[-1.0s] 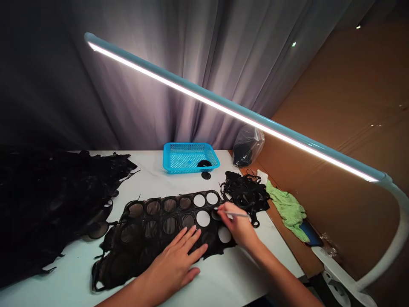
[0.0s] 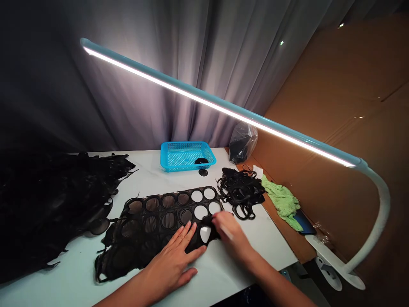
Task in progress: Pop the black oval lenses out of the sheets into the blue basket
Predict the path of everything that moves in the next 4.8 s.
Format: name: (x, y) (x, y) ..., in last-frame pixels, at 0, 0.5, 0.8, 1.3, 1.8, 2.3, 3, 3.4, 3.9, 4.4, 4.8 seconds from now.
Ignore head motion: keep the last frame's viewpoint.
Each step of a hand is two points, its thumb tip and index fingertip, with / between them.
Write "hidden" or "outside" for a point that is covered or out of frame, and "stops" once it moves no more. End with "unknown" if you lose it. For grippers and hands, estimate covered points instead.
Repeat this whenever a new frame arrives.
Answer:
slim white blade tool: (226, 231) (206, 234) (206, 235) (205, 259) (199, 211) (198, 211) (213, 183) (194, 194) (193, 195) (191, 211) (197, 182)
left hand: (193, 266)/(208, 248) (176, 279)/(190, 253) (175, 280)/(191, 254) (173, 280)/(190, 255) (178, 268)/(188, 239) (177, 255)/(185, 231) (177, 256)/(185, 231) (178, 228)/(182, 209) (178, 229)/(183, 210) (179, 229)/(183, 210) (174, 231)/(175, 210)
right hand: (217, 221)/(215, 225) (191, 242)/(192, 247) (190, 248)/(194, 252) (190, 252)/(191, 255) (191, 211)/(191, 215) (184, 222)/(187, 225) (201, 184)/(200, 188) (181, 202)/(183, 205) (181, 203)/(184, 206) (182, 205)/(181, 209) (191, 179)/(190, 183)

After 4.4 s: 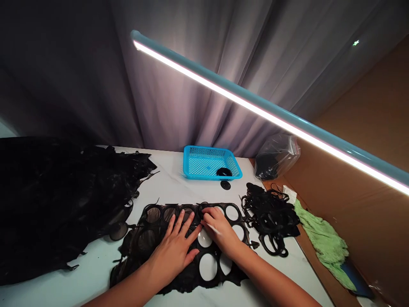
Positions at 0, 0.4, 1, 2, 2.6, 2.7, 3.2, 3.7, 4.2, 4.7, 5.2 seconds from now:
slim white blade tool: (213, 229) (222, 197) (200, 211) (201, 236) (202, 237) (201, 237) (229, 215) (206, 268) (194, 288) (188, 251) (179, 267)
thin black oval disc: hidden hidden hidden hidden hidden hidden hidden (182, 275) (184, 268) (199, 219) (199, 219)
left hand: (197, 247)/(203, 226) (192, 248)/(196, 223) (179, 250)/(185, 227) (178, 272)/(186, 246) (175, 286)/(187, 255) (175, 286)/(187, 256) (173, 290)/(186, 261) outside/(187, 298) outside/(186, 298) outside/(172, 294) outside/(158, 302)
right hand: (203, 220)/(202, 223) (216, 191)/(214, 196) (184, 220)/(189, 224) (192, 230)/(190, 235) (185, 247)/(188, 251) (185, 249)/(187, 253) (216, 212)/(213, 217) (187, 282)/(191, 288) (186, 285)/(185, 290) (181, 248)/(180, 255) (160, 291)/(165, 294)

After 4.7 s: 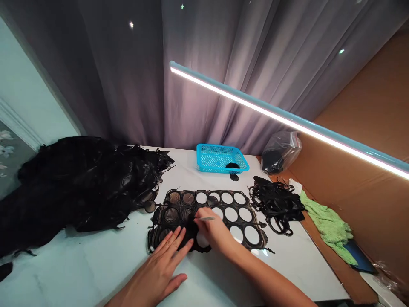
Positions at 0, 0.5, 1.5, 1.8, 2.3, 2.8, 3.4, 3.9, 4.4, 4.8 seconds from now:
slim white blade tool: (205, 219) (199, 230) (212, 200) (199, 208) (198, 209) (212, 185) (196, 193) (189, 204) (209, 180) (181, 193)
thin black oval disc: (188, 198) (188, 198) (188, 198) (188, 198) (188, 198) (188, 198) (188, 198) (186, 198) (199, 178) hidden
left hand: (183, 271)/(195, 245) (170, 274)/(184, 252) (172, 265)/(184, 247) (180, 246)/(189, 225) (178, 246)/(188, 226) (180, 246)/(187, 226) (182, 225)/(187, 206) (181, 226)/(186, 206) (179, 223)/(175, 200) (172, 226)/(171, 208)
right hand: (199, 217)/(199, 221) (185, 245)/(189, 246) (201, 199)/(202, 206) (186, 217)/(188, 220) (186, 220)/(188, 222) (204, 184)/(201, 189) (186, 199)/(188, 203) (187, 202)/(185, 204) (202, 178)/(202, 182) (171, 201)/(172, 203)

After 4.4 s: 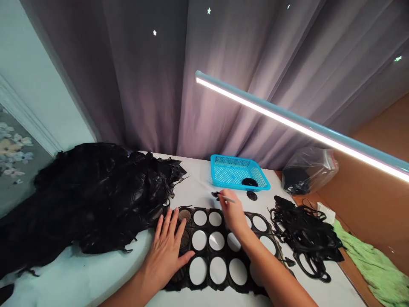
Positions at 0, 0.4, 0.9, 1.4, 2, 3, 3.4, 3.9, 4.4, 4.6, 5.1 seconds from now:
slim white blade tool: (228, 200) (196, 212) (195, 212) (191, 220) (197, 234) (194, 243) (218, 210) (195, 259) (192, 265) (193, 265) (212, 235)
thin black oval disc: (183, 237) (183, 237) (183, 237) (183, 237) (183, 237) (181, 238) (209, 203) (210, 193) stops
left hand: (193, 248)/(190, 220) (185, 251)/(185, 228) (184, 251)/(184, 229) (182, 252)/(184, 229) (173, 271)/(180, 251) (168, 277)/(180, 255) (168, 276)/(180, 255) outside/(175, 292) outside/(175, 291) outside/(174, 293) outside/(173, 294)
right hand: (220, 196)/(219, 201) (185, 220)/(186, 223) (183, 220)/(186, 224) (192, 213)/(187, 215) (183, 239)/(183, 244) (180, 250)/(180, 254) (207, 208)/(204, 212) (176, 278)/(178, 278) (176, 283)/(177, 281) (177, 282)/(178, 284) (195, 240)/(197, 249)

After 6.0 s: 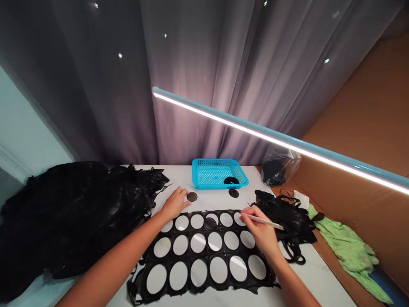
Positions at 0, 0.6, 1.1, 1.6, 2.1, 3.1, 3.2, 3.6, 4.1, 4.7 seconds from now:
slim white blade tool: (263, 222) (262, 214) (274, 222) (231, 229) (223, 229) (262, 214) (259, 216) (259, 217) (251, 224) (273, 239)
black molded sheet with round holes: (206, 247) (206, 247) (212, 253) (212, 252) (198, 250) (198, 241) stops
left hand: (191, 199)/(191, 194) (199, 218)/(204, 213) (147, 290)/(153, 278) (145, 300)/outside (152, 274)/(156, 276) (242, 256)/(245, 231) (242, 257)/(246, 233) (240, 257)/(246, 233) (240, 257)/(246, 233) (240, 267)/(248, 247)
right hand: (244, 213)/(245, 219) (240, 208)/(242, 212) (254, 208)/(252, 208) (222, 216)/(221, 218) (217, 220)/(220, 220) (245, 211)/(243, 215) (244, 216)/(244, 218) (245, 219)/(246, 223) (247, 213)/(248, 217) (254, 240)/(260, 246)

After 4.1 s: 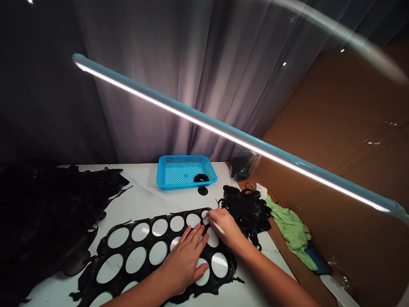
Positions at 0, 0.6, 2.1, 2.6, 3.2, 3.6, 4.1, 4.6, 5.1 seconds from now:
slim white blade tool: (217, 226) (235, 239) (255, 228) (244, 276) (243, 284) (247, 260) (228, 261) (224, 288) (246, 236)
left hand: (204, 263)/(211, 236) (203, 275)/(212, 251) (204, 290)/(218, 268) (204, 306)/(221, 282) (204, 306)/(221, 282) (202, 305)/(220, 284) outside/(203, 293) outside/(203, 296) outside/(200, 298)
right hand: (213, 215)/(214, 218) (218, 244)/(223, 249) (237, 224)/(240, 230) (225, 276)/(233, 283) (225, 278)/(229, 286) (240, 246)/(235, 246) (210, 271)/(218, 272) (206, 289)/(212, 296) (231, 231)/(232, 238)

